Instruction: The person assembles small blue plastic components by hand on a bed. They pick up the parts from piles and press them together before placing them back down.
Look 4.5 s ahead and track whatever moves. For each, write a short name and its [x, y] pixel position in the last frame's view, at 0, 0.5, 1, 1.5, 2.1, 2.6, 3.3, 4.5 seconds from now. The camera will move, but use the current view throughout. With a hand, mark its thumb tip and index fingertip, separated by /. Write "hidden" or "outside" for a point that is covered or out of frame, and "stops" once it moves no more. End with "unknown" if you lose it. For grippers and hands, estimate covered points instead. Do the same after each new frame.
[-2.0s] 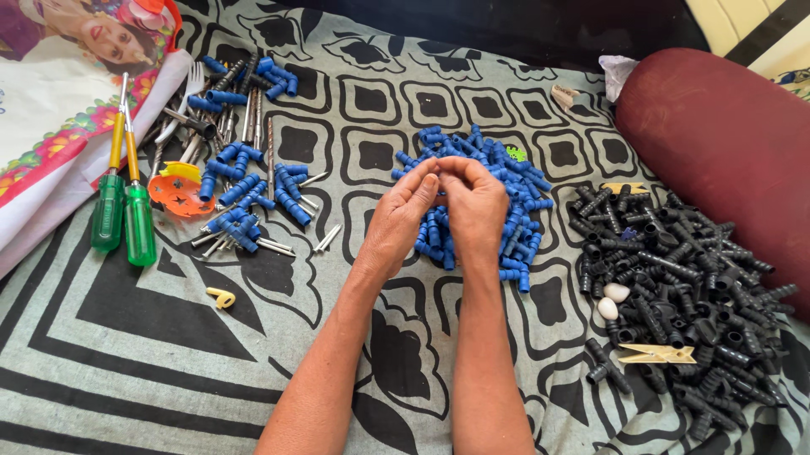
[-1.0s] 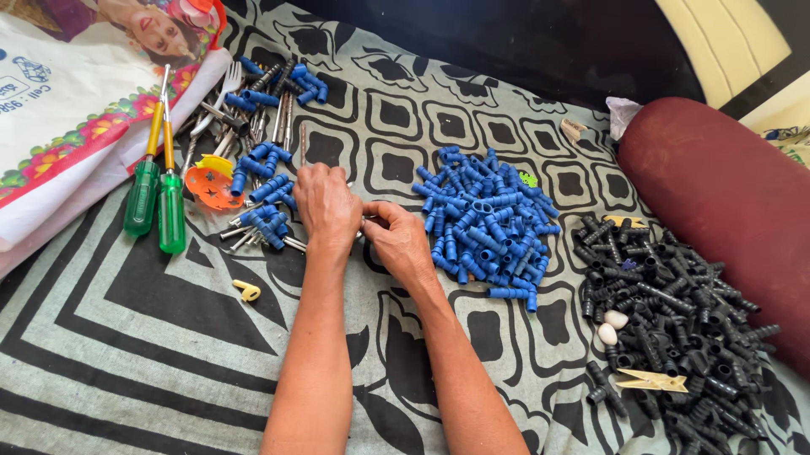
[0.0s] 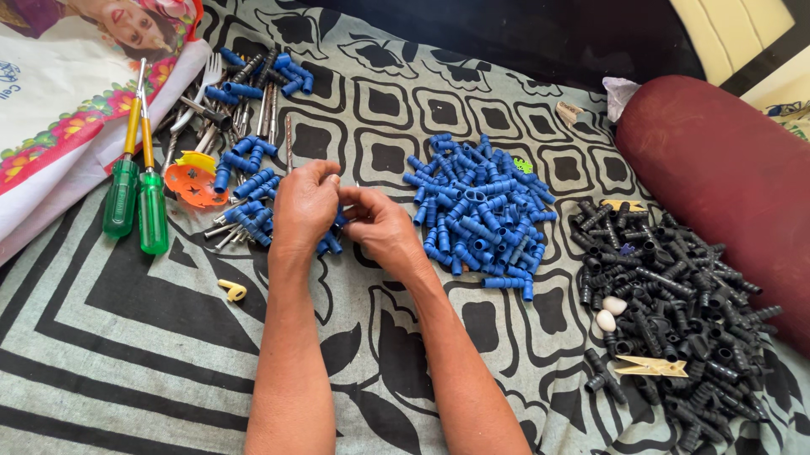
blue plastic connector: [339, 215] [361, 194] [430, 183] [479, 196] hidden hidden hidden hidden
blue plastic connector: [330, 239] [330, 239] [330, 239] [330, 239] [330, 239] hidden hidden [472, 190]
left hand: [334, 178]/[334, 165] [359, 176]/[362, 168] [416, 175]/[423, 161] [465, 203]/[459, 172] [456, 189]/[451, 169] [367, 181]/[368, 173] [334, 194]/[334, 193] [468, 207]/[469, 169]
right hand: [347, 230]/[334, 193] [371, 201]/[369, 176] [427, 186]/[425, 166] [504, 189]/[504, 171] [481, 176]/[476, 164] [367, 200]/[359, 184] [328, 227]/[322, 201] [482, 185]/[479, 173]

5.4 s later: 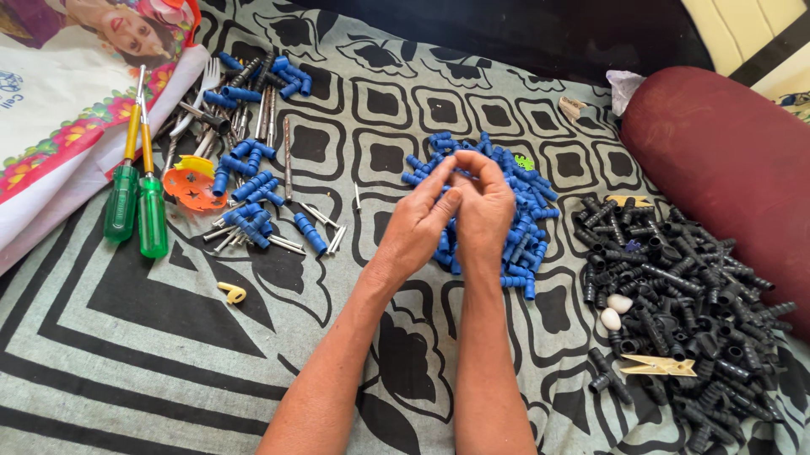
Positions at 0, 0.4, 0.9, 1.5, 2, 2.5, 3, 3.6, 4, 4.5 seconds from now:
blue plastic connector: [310, 233] [323, 224] [339, 214] [358, 201] [421, 173] [477, 177] hidden hidden hidden hidden
left hand: [459, 192]/[454, 158] [365, 182]/[367, 172] [321, 194]/[315, 193] [348, 184]/[348, 179] [421, 179]/[407, 153] [467, 208]/[470, 170] [447, 195]/[441, 169] [430, 186]/[420, 172] [457, 208]/[438, 182] [477, 239]/[442, 181]
right hand: [457, 173]/[457, 154] [351, 204]/[353, 168] [296, 239]/[318, 172] [344, 198]/[351, 165] [430, 178]/[423, 161] [495, 175]/[489, 160] [497, 183]/[494, 173] [536, 174]/[537, 164] [492, 174]/[502, 166] [482, 173]/[496, 165]

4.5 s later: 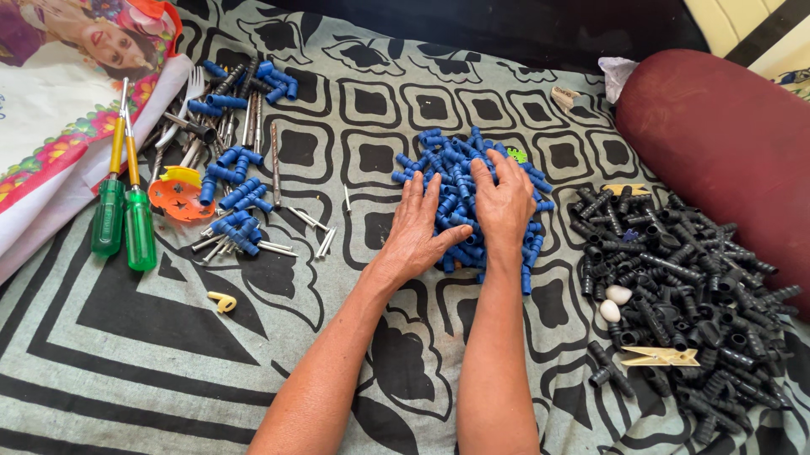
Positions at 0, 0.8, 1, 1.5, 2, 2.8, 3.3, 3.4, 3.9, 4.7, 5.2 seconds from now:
bunch of blue plastic connectors: [229, 168] [229, 168] [229, 168] [229, 168] [250, 163] [272, 187] [306, 231] [308, 228] [299, 197] [401, 175] [466, 175]
left hand: [471, 232]/[434, 175] [464, 221]/[424, 171] [437, 211]/[406, 173] [329, 213]/[328, 195] [259, 177]/[231, 152] [265, 188]/[265, 175] [301, 199]/[297, 188] [303, 204]/[299, 193] [303, 199]/[303, 177] [391, 195]/[393, 166] [447, 217]/[454, 175]
right hand: [474, 165]/[489, 156] [459, 162]/[477, 152] [435, 156]/[444, 144] [333, 211]/[336, 195] [274, 251]/[284, 205] [295, 234]/[294, 207] [299, 249]/[296, 203] [301, 249]/[299, 209] [299, 211]/[298, 186] [411, 180]/[408, 162] [474, 187]/[478, 169]

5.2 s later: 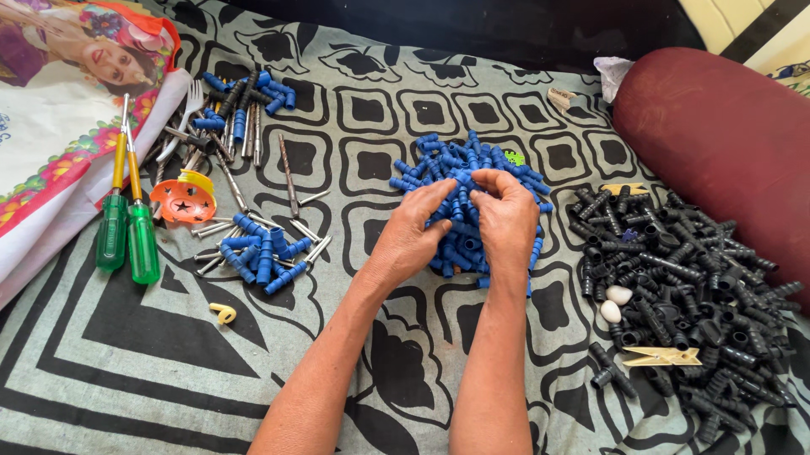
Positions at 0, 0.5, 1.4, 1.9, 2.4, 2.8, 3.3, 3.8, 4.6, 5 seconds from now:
blue plastic connector: [294, 248] [294, 248] [294, 248] [294, 248] [294, 248] [294, 247] [293, 245] [293, 243] [391, 182] [449, 194]
left hand: [447, 223]/[452, 182] [461, 237]/[462, 190] [469, 296]/[456, 190] [479, 285]/[457, 185] [411, 217]/[404, 161] [326, 207]/[330, 173] [276, 226]/[281, 206] [268, 220]/[270, 191] [381, 189]/[378, 167] [436, 218]/[431, 183]
right hand: [473, 192]/[477, 174] [495, 192]/[500, 179] [468, 179]/[486, 165] [468, 172]/[484, 161] [411, 168]/[413, 156] [338, 201]/[334, 171] [279, 262]/[270, 230] [271, 260]/[267, 204] [388, 189]/[393, 157] [467, 181]/[483, 157]

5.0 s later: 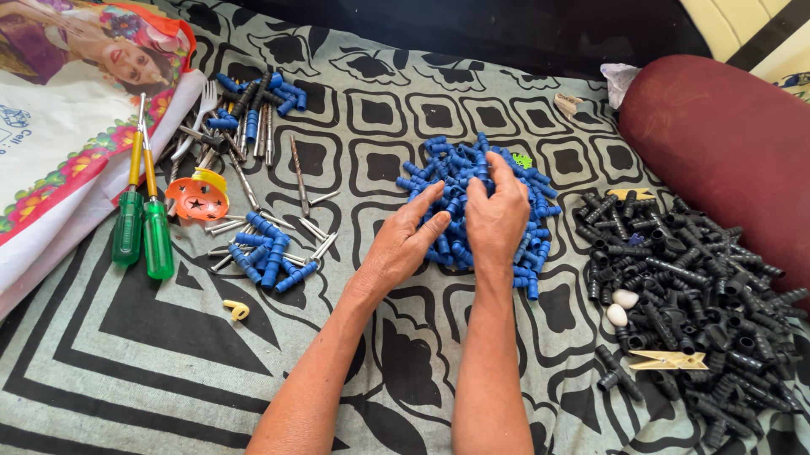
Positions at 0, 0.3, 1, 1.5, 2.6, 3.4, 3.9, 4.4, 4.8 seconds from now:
blue plastic connector: [265, 226] [265, 226] [265, 226] [265, 226] hidden [413, 172] hidden hidden hidden
left hand: [446, 216]/[441, 182] [450, 223]/[443, 194] [389, 184]/[392, 159] [299, 175]/[296, 164] [310, 179]/[323, 177] [410, 193]/[406, 170] [478, 235]/[468, 195] [445, 210]/[455, 186] [390, 191]/[376, 163]
right hand: [476, 180]/[492, 156] [481, 185]/[488, 165] [392, 181]/[393, 160] [306, 222]/[293, 208] [292, 242]/[292, 205] [413, 186]/[415, 154] [488, 182]/[482, 161] [484, 175]/[481, 159] [388, 185]/[384, 162]

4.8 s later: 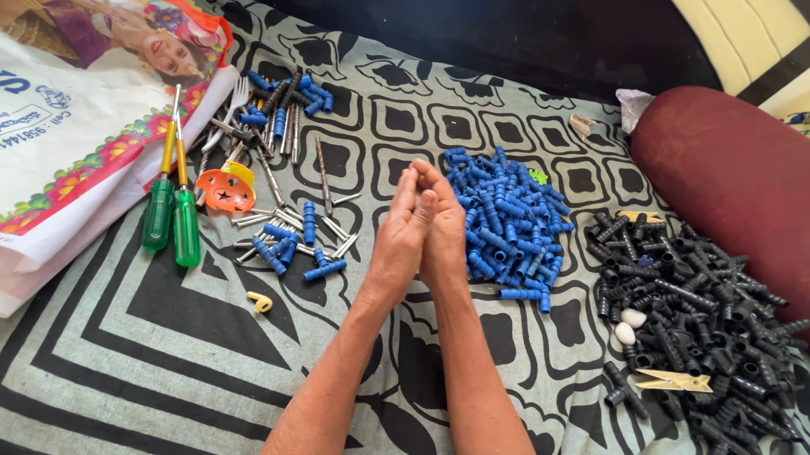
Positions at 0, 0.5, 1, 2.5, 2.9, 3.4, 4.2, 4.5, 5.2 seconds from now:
blue plastic connector: [324, 268] [324, 268] [330, 256] [499, 190] [503, 178] hidden hidden hidden hidden
left hand: [429, 194]/[412, 167] [343, 194]/[340, 196] [333, 198]/[322, 211] [483, 213]/[490, 180] [495, 224]/[494, 178] [497, 227]/[488, 179] [472, 216]/[473, 169] [430, 204]/[436, 157] [335, 210]/[331, 207]
right hand: [420, 189]/[417, 167] [331, 245]/[327, 191] [324, 268]/[325, 222] [501, 190]/[502, 176] [514, 188]/[519, 181] [512, 177]/[515, 170] [482, 167]/[482, 161] [440, 172]/[434, 156] [342, 209]/[320, 203]

